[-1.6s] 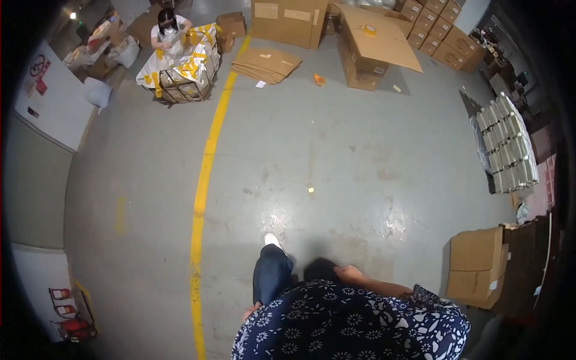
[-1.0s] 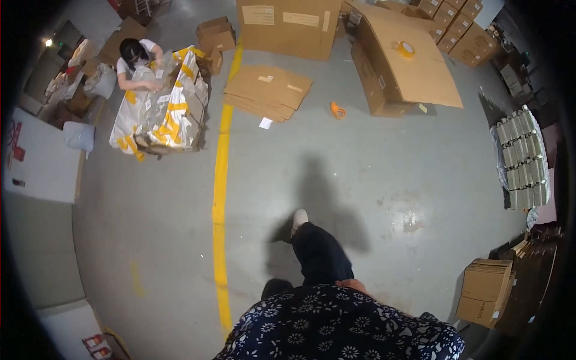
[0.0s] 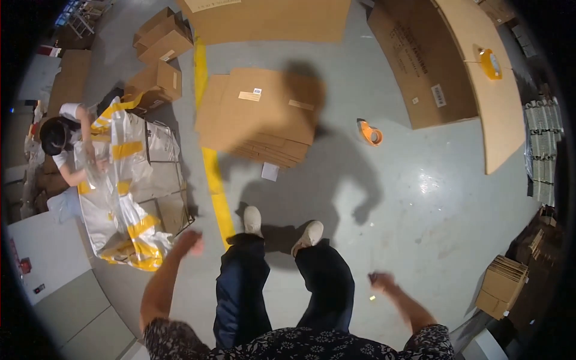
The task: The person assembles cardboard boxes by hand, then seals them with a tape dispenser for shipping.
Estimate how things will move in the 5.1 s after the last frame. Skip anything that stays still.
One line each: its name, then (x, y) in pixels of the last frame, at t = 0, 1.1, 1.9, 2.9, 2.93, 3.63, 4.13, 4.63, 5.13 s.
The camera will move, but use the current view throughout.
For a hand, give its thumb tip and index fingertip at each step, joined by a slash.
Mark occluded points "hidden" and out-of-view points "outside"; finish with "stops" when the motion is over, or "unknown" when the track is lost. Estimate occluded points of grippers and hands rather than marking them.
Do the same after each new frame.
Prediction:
orange tape dispenser: (370, 132) (374, 152) hidden (423, 232) (422, 232) (423, 236) (423, 221) (403, 211) (445, 230)
brown cardboard box with barcode label: (268, 102) (277, 97) (375, 151) (393, 188) (393, 187) (395, 187) (384, 190) stops
left hand: (197, 235)/(199, 242) (275, 117)/(276, 116) (332, 160)/(330, 156) (381, 160)/(370, 157) (381, 161)/(370, 157) (365, 134)/(354, 125) (349, 151)/(343, 147) (340, 200)/(347, 178) (360, 180)/(376, 166)
right hand: (371, 275)/(370, 280) (369, 158)/(372, 158) (399, 198)/(407, 191) (426, 207)/(421, 209) (426, 205)/(422, 208) (415, 217)/(413, 218) (406, 221)/(412, 219) (386, 212)/(395, 213) (440, 215)/(441, 213)

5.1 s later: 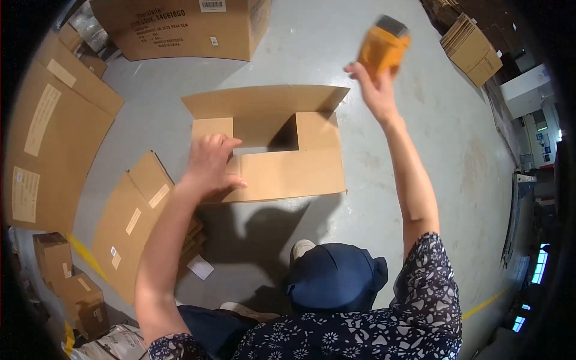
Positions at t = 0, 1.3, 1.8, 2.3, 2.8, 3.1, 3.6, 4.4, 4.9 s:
orange tape dispenser: (383, 48) (307, 175) (318, 181) (290, 176) (282, 175) (282, 177) (285, 185) (378, 206) (382, 211)
brown cardboard box with barcode label: (267, 148) (259, 174) (255, 171) (255, 171) (255, 171) (253, 171) (279, 162) (292, 165) (280, 163)
left hand: (244, 178)/(237, 144) (241, 192)/(241, 161) (278, 165)/(287, 178) (229, 159)/(231, 163) (192, 142)/(196, 148) (198, 144)/(197, 145) (215, 142)/(207, 121) (223, 144)/(205, 121) (360, 185)/(344, 148)
right hand: (356, 66)/(353, 64) (324, 170)/(325, 188) (333, 184)/(339, 195) (300, 170)/(312, 191) (291, 168)/(301, 189) (292, 170)/(300, 191) (293, 184)/(306, 203) (381, 207)/(387, 218) (384, 209)/(391, 220)

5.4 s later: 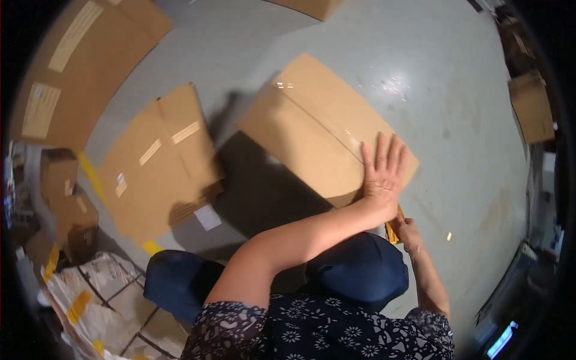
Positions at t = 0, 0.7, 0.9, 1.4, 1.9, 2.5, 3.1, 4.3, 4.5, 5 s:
orange tape dispenser: (394, 226) (432, 137) (433, 143) (398, 187) (382, 185) (354, 187) (353, 152) (390, 182) (430, 175) (452, 188)
brown cardboard box with barcode label: (324, 129) (354, 61) (392, 65) stops
brown cardboard box with barcode label: (142, 164) (142, 164) (142, 164) (145, 169) (169, 154) (142, 156) (197, 153) (247, 147) (291, 157) (327, 180)
left hand: (396, 194)/(400, 146) (250, 40)/(232, 35) (191, 109)/(183, 113) (174, 175)/(178, 180) (179, 171)/(178, 170) (163, 156)/(154, 148) (219, 199)/(215, 179) (207, 144)/(199, 135) (266, 187)/(265, 167) (332, 212)/(336, 197)
right hand: (394, 214)/(389, 228) (433, 132)/(420, 131) (428, 144)/(415, 144) (401, 182)/(388, 189) (367, 173)/(358, 183) (355, 182)/(348, 190) (354, 147)/(349, 158) (396, 173)/(382, 181) (431, 167)/(412, 169) (425, 170)/(424, 172)

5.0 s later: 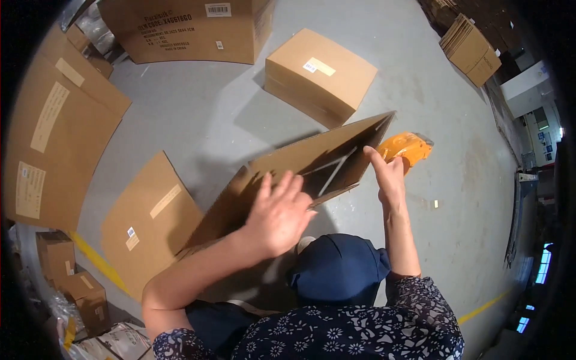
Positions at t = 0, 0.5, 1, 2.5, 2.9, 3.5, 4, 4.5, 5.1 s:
orange tape dispenser: (403, 151) (389, 138) (355, 147) (296, 160) (313, 179) (311, 185) (283, 176) (282, 175) (311, 177)
brown cardboard box with barcode label: (284, 184) (274, 180) (276, 170) (268, 178) (267, 176) (269, 181) (269, 181) (271, 179) (280, 174)
left hand: (299, 211)/(298, 197) (188, 162)/(181, 166) (251, 192)/(229, 162) (255, 221)/(251, 175) (265, 215)/(258, 176) (265, 181)/(273, 183) (185, 154)/(188, 160) (196, 167)/(194, 166) (219, 153)/(202, 138)
right hand: (370, 148)/(374, 151) (369, 174)/(376, 153) (334, 166)/(343, 172) (300, 184)/(305, 172) (327, 177)/(334, 185) (323, 183)/(328, 193) (292, 172)/(299, 186) (287, 171)/(296, 188) (319, 175)/(330, 193)

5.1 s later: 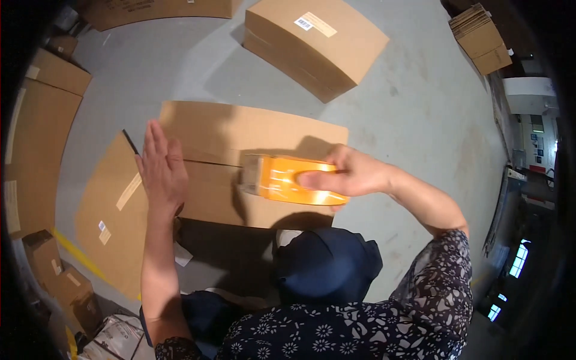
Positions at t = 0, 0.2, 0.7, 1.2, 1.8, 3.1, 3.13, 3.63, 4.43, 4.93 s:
orange tape dispenser: (292, 179) (369, 187) (374, 195) (371, 195) (332, 162) (282, 205) (290, 206) (302, 207) (312, 222) (294, 215)
brown cardboard box with barcode label: (252, 166) (251, 167) (257, 166) (254, 143) (241, 130) (149, 48) stops
brown cardboard box with barcode label: (112, 207) (112, 207) (112, 207) (112, 207) (112, 207) (126, 216) (125, 213) (121, 224) (153, 228) (164, 237)
left hand: (173, 143)/(153, 123) (169, 142)/(149, 121) (251, 146)/(209, 109) (339, 163)/(341, 128) (188, 93)/(149, 92) (159, 262)/(148, 246) (157, 262)/(146, 245) (153, 243)/(146, 228) (126, 209)/(119, 195) (131, 203)/(126, 204)
right hand: (304, 183)/(316, 198) (384, 193)/(387, 203) (372, 192)/(378, 202) (361, 199)/(376, 211) (328, 152)/(327, 168) (279, 203)/(282, 214) (286, 203)/(288, 215) (300, 199)/(296, 211) (312, 210)/(304, 221) (297, 206)/(284, 211)

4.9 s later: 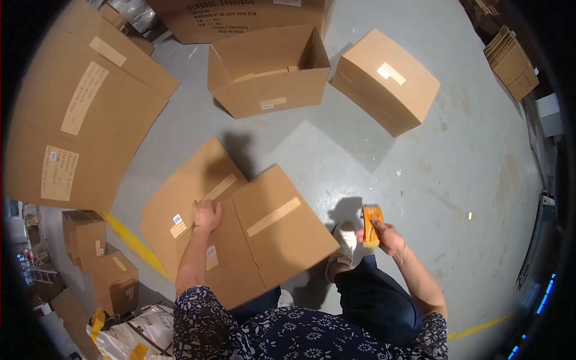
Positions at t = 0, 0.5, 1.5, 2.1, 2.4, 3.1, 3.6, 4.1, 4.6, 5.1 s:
orange tape dispenser: (372, 226) (422, 186) (446, 210) (465, 219) (469, 208) (454, 159) (437, 130) (444, 106) stops
brown cardboard box with barcode label: (243, 238) (294, 201) (370, 192) (370, 200) (367, 196) (359, 146) (333, 126) (342, 114) stops
left hand: (219, 203)/(212, 203) (263, 124)/(244, 141) (395, 185)/(382, 177) (334, 174)/(333, 160) (287, 185)/(283, 171) (280, 117)/(274, 118) (243, 91)/(245, 98) (262, 61)/(260, 65) (268, 61)/(266, 66) (266, 61)/(265, 65)
right hand: (375, 218)/(364, 222) (430, 186)/(415, 185) (449, 196)/(435, 199) (446, 216)/(445, 213) (441, 207)/(446, 203) (428, 160)/(430, 159) (411, 125)/(414, 119) (418, 90)/(413, 90) (421, 92)/(418, 91) (423, 93)/(417, 92)

